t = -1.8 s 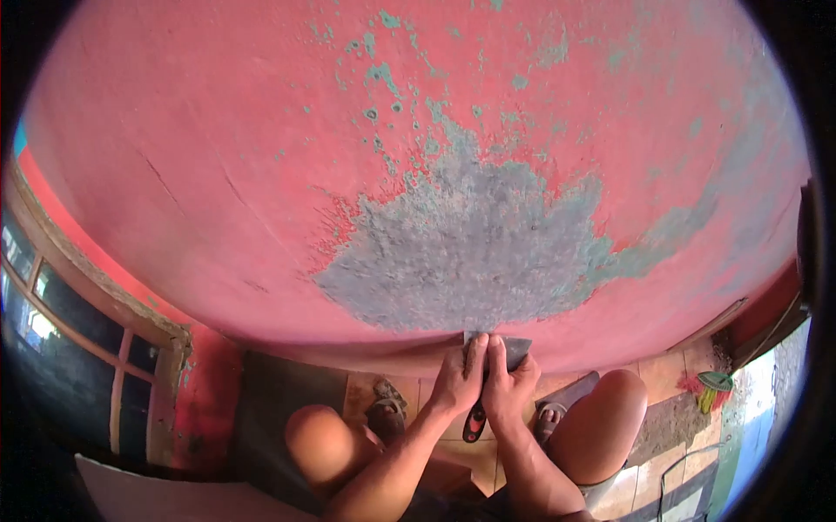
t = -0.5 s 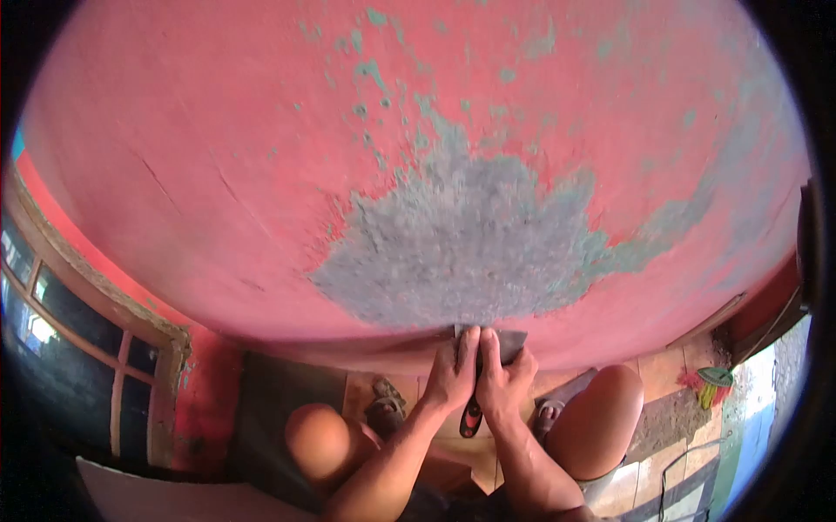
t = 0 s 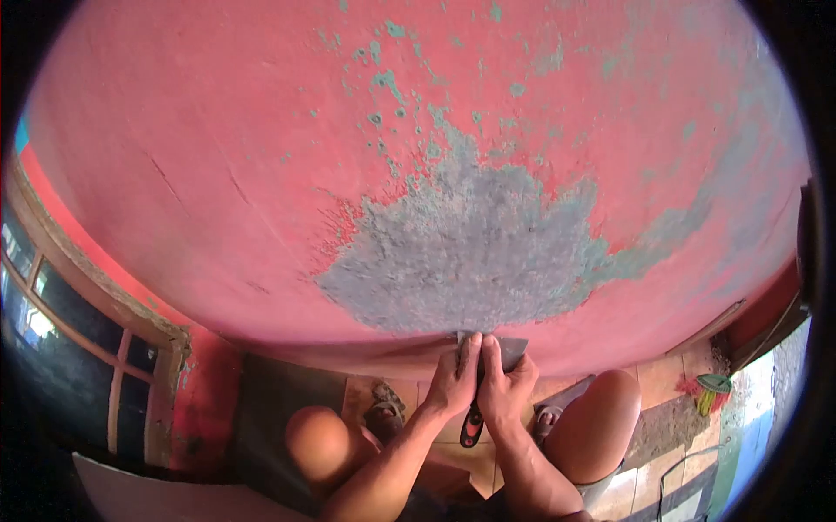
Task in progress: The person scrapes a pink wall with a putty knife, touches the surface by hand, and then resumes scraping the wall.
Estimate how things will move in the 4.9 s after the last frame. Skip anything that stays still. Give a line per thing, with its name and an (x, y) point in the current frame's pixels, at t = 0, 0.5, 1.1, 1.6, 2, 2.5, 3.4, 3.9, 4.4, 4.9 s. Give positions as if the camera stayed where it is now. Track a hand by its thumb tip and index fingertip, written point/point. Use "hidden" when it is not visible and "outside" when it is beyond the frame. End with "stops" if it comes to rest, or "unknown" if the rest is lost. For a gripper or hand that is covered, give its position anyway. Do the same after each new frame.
putty knife with black and red handle: (481, 384) (481, 384) (485, 381) (484, 380) (483, 385) (483, 383) (634, 401) (619, 381) (617, 383) (590, 384)
left hand: (474, 336)/(483, 353) (477, 338)/(483, 350) (480, 336)/(485, 350) (482, 336)/(488, 350) (480, 337)/(487, 348) (477, 342)/(482, 351) (506, 359)/(464, 318) (529, 420)/(554, 374) (421, 368)/(461, 352) (360, 313)/(325, 267)
right hand: (493, 339)/(485, 352) (494, 340)/(486, 349) (496, 340)/(490, 351) (499, 339)/(490, 348) (499, 339)/(491, 348) (497, 341)/(490, 352) (681, 336)/(662, 338) (648, 325)/(631, 336) (648, 327)/(631, 338) (616, 326)/(602, 339)

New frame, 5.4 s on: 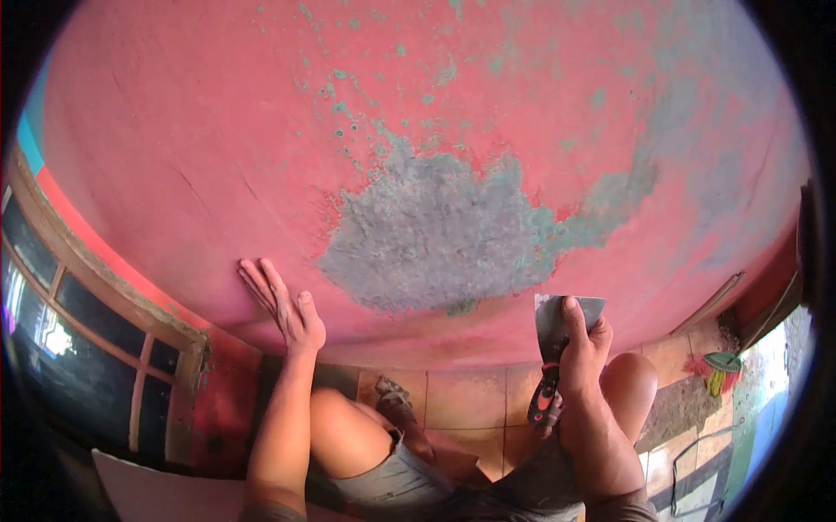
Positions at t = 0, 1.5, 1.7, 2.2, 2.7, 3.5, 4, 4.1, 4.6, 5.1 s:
putty knife with black and red handle: (556, 354) (562, 361) (561, 360) (544, 361) (489, 362) (462, 371) (466, 367) stops
left hand: (305, 291)/(260, 258) (433, 324)/(434, 283) (440, 320)/(439, 277) (437, 336)/(439, 281) (409, 365)/(405, 318) (449, 329)/(465, 332) (450, 326)/(467, 330) stops
right hand: (573, 299)/(561, 316) (580, 303)/(568, 321) (575, 304)/(566, 322) (556, 304)/(547, 318) (497, 295)/(482, 313) (468, 324)/(461, 336) (468, 322)/(463, 331) stops

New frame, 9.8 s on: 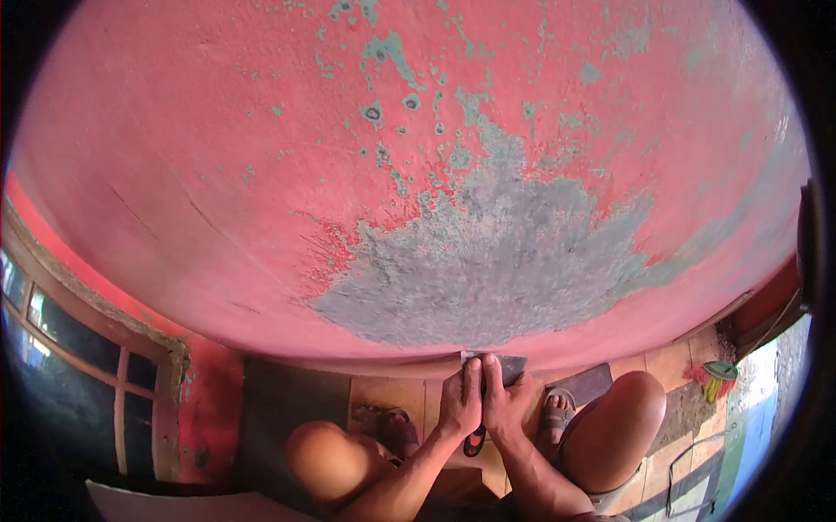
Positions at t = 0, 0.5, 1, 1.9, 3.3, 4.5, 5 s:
left hand: (476, 363)/(487, 369) (481, 361)/(490, 366) (471, 361)/(487, 371) (483, 373)/(485, 373) (494, 368)/(497, 371) stops
right hand: (492, 358)/(487, 363) (497, 356)/(489, 360) (500, 363)/(492, 363) (489, 429)/(484, 433) (485, 424)/(484, 426) (486, 423)/(484, 425) (485, 419)/(484, 419)

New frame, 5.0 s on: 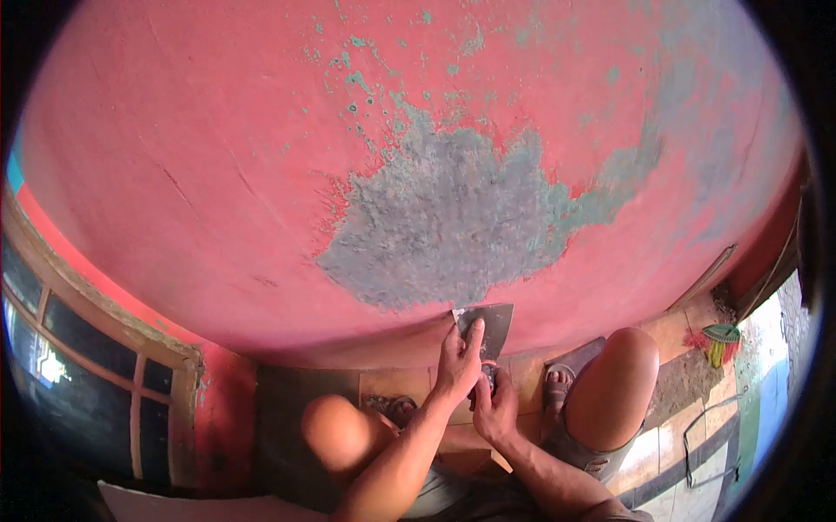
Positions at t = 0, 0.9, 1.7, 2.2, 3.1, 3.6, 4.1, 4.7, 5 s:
right hand: (479, 375)/(479, 378) (476, 376)/(474, 366) (474, 376)/(476, 370) (477, 371)/(482, 358) (470, 374)/(472, 365) (470, 374)/(476, 359) (469, 375)/(472, 366) (469, 375)/(471, 365) (468, 375)/(457, 375)

